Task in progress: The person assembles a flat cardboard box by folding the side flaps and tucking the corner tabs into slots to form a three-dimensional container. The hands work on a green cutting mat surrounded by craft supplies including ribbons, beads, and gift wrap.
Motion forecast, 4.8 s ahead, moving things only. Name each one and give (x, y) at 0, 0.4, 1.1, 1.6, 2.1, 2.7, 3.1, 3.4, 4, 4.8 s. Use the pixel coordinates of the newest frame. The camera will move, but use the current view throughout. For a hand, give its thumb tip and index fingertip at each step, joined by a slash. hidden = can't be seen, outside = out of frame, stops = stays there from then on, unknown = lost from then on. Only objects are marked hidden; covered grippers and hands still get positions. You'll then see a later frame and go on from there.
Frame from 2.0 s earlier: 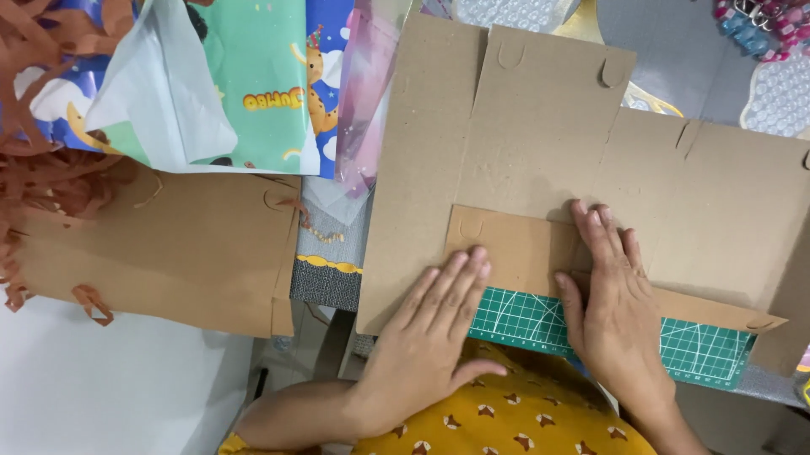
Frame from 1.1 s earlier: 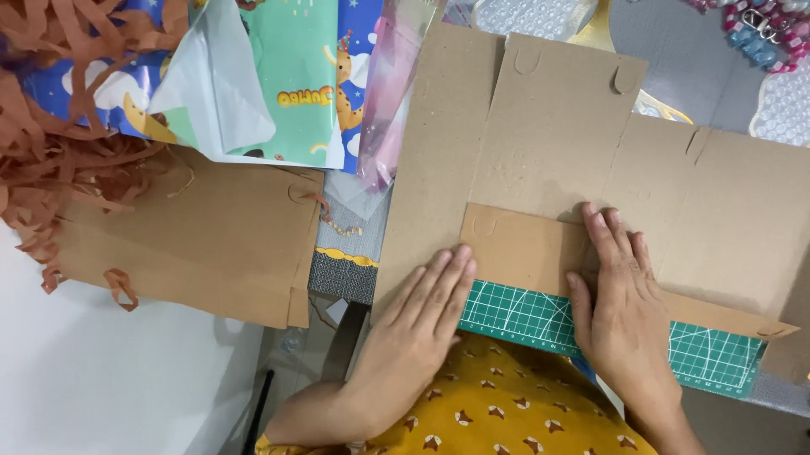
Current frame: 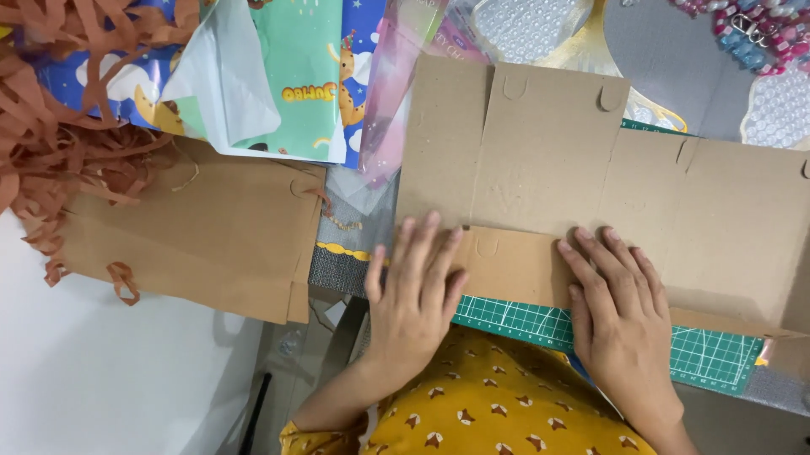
brown cardboard box blank: (600, 212) (598, 209) (603, 212) (579, 217) (547, 204) (521, 195) (529, 200) (529, 192) (547, 201) (546, 203)
left hand: (477, 278)/(457, 234) (483, 340)/(441, 251) (563, 323)/(551, 242) (614, 330)/(671, 313) (647, 338)/(711, 322) (642, 393)/(688, 337) (644, 373)/(696, 339) (646, 357)/(681, 336) (644, 394)/(675, 314) (620, 374)/(660, 335)
right hand: (579, 284)/(566, 244) (579, 283)/(564, 242) (647, 325)/(666, 289) (790, 327)/outside (757, 328)/(806, 281) (659, 289)/(749, 209) (673, 212)/(751, 132) (677, 326)/(725, 244) (783, 244)/outside (706, 172)/(724, 132)

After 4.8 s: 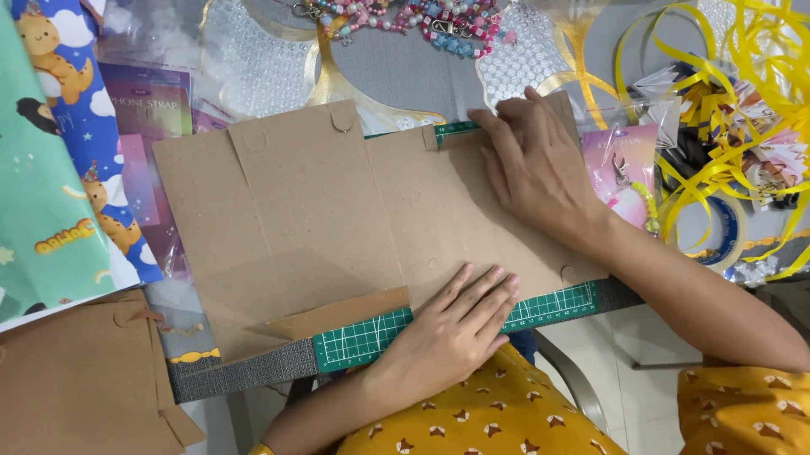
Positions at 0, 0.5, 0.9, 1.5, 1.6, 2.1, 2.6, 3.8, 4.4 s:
brown cardboard box blank: (380, 221) (379, 220) (381, 220) (387, 221) (392, 220) (394, 221) (407, 222) (449, 204) (457, 200)
left hand: (509, 339)/(520, 290) (513, 342)/(520, 292) (509, 340)/(519, 290) (512, 339)/(520, 291) (509, 339)/(520, 292) (348, 375)/(344, 369) (271, 358)/(238, 336) (348, 364)/(371, 342) (383, 347)/(393, 331)
right hand: (487, 145)/(477, 111) (474, 223)/(479, 158) (480, 225)/(486, 152) (527, 199)/(516, 182) (488, 185)/(467, 164) (478, 311)/(477, 274) (432, 331)/(444, 270) (401, 335)/(411, 341) (433, 343)/(429, 340)

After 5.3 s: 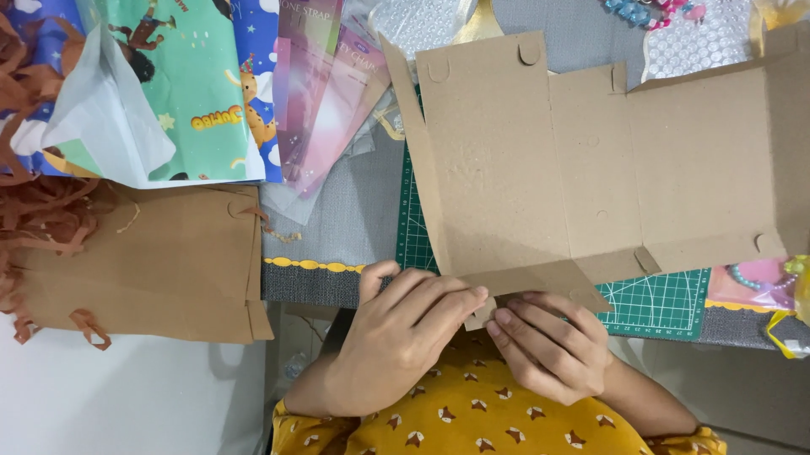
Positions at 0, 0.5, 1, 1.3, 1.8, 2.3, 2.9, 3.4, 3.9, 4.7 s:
brown cardboard box blank: (589, 171) (588, 171) (589, 170) (582, 172) (574, 174) (577, 178) (578, 179) (573, 173) (575, 174) (546, 178)
left hand: (474, 297)/(477, 299) (474, 309)/(483, 303) (460, 293)/(464, 304) (447, 295)/(440, 290) (476, 302)/(454, 286) (524, 291)/(513, 290) (524, 282)/(516, 287) (494, 286)/(505, 298) (497, 300)/(507, 307) (537, 288)/(559, 273)
right hand: (491, 317)/(497, 327) (505, 326)/(497, 315) (500, 299)/(508, 295) (530, 271)/(548, 274) (549, 291)/(598, 255) (614, 266)/(620, 254) (628, 281)/(622, 280) (616, 271)/(623, 273) (627, 260)/(626, 260) (566, 303)/(574, 298)

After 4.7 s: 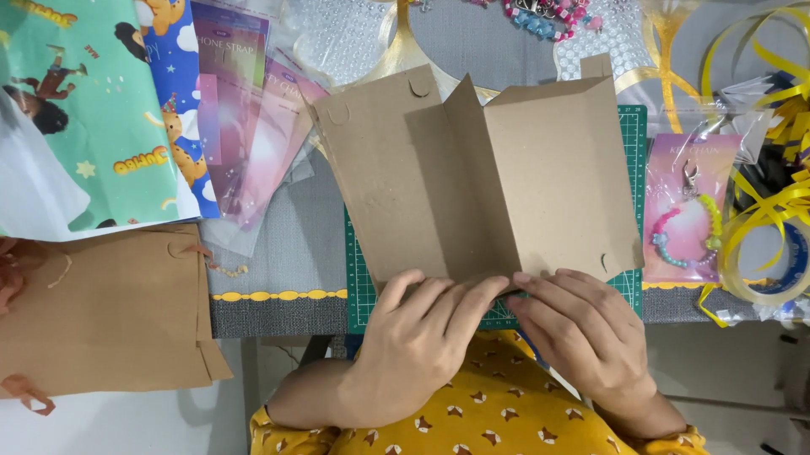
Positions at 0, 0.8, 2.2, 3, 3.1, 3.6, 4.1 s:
brown cardboard box blank: (478, 187) (470, 185) (460, 185) (457, 182) (460, 182) (460, 180) (463, 187)
left hand: (480, 293)/(499, 276) (485, 284)/(487, 289) (477, 282)/(490, 291) (494, 278)/(478, 291) (494, 281)/(485, 290) (488, 281)/(481, 294) (480, 277)/(476, 293)
right hand: (514, 303)/(519, 297) (514, 311)/(508, 307) (512, 305)/(512, 310) (508, 298)/(511, 302) (511, 295)/(512, 298) (510, 298)/(502, 301) (501, 307)/(498, 325)

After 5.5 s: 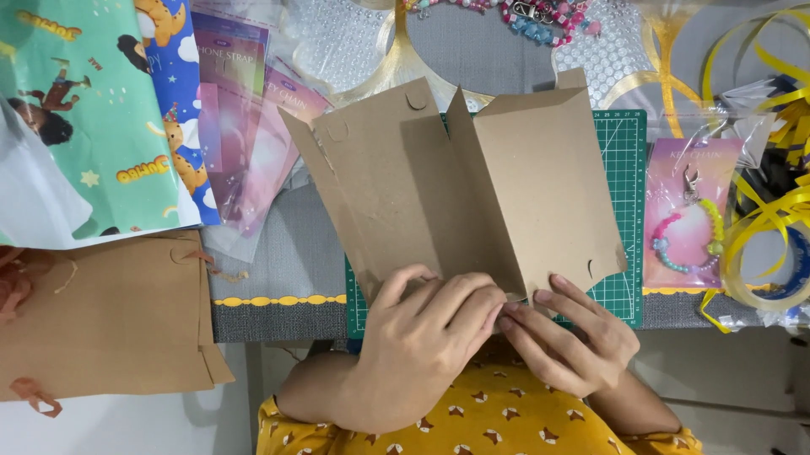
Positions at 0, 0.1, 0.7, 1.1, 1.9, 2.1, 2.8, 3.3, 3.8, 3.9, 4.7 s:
brown cardboard box blank: (462, 192) (460, 192) (466, 191) (470, 193) (475, 217) (474, 215) (486, 235) (491, 232) (449, 201) (428, 207) (441, 214)
left hand: (493, 293)/(490, 301) (493, 294)/(490, 302) (501, 345)/(490, 296) (494, 298)/(503, 294) (399, 376)/(383, 289) (401, 371)/(378, 281) (449, 351)/(458, 348) (313, 205)/(418, 154) (381, 247)/(396, 258) (403, 279)/(413, 283) (430, 296)/(437, 299)
right hand: (504, 312)/(509, 323) (505, 313)/(508, 322) (519, 310)/(523, 310) (521, 313)/(529, 315) (675, 288)/(663, 278) (618, 334)/(633, 287) (621, 221)/(619, 243) (434, 378)/(425, 346) (572, 282)/(543, 297) (593, 230)/(572, 250) (488, 334)/(487, 312)

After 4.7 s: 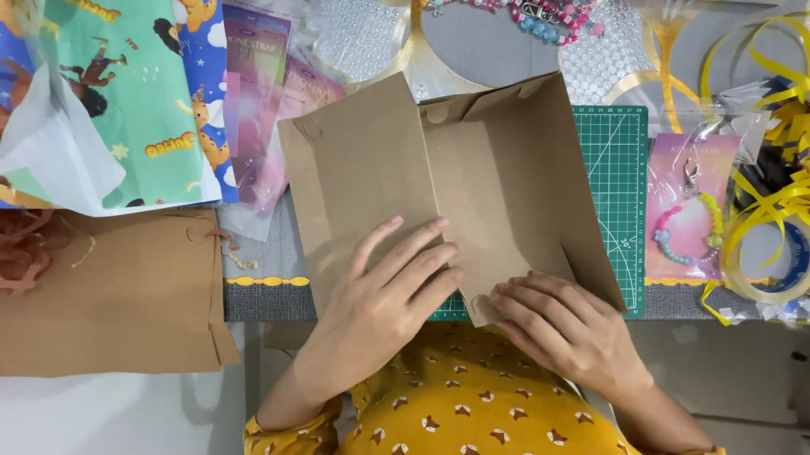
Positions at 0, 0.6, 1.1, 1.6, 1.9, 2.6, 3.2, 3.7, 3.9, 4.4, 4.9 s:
brown cardboard box blank: (456, 200) (450, 196) (457, 196) (447, 192) (447, 187) (461, 193) (454, 187) (481, 201) (479, 207) (470, 206) (465, 205)
left hand: (445, 275)/(451, 278) (453, 294)/(459, 290) (493, 281)/(492, 265) (451, 280)/(440, 277) (446, 284)/(450, 279) (475, 284)/(451, 276) (468, 272)/(457, 260) (488, 285)/(477, 279) (497, 286)/(493, 284) (482, 277)/(487, 280) (471, 285)/(483, 282)
right hand: (498, 318)/(498, 296) (499, 270)/(508, 267) (512, 267)/(508, 268) (512, 284)/(520, 291) (515, 290)/(521, 294) (537, 282)/(515, 280) (513, 307)/(521, 303) (513, 304)/(518, 313) stops

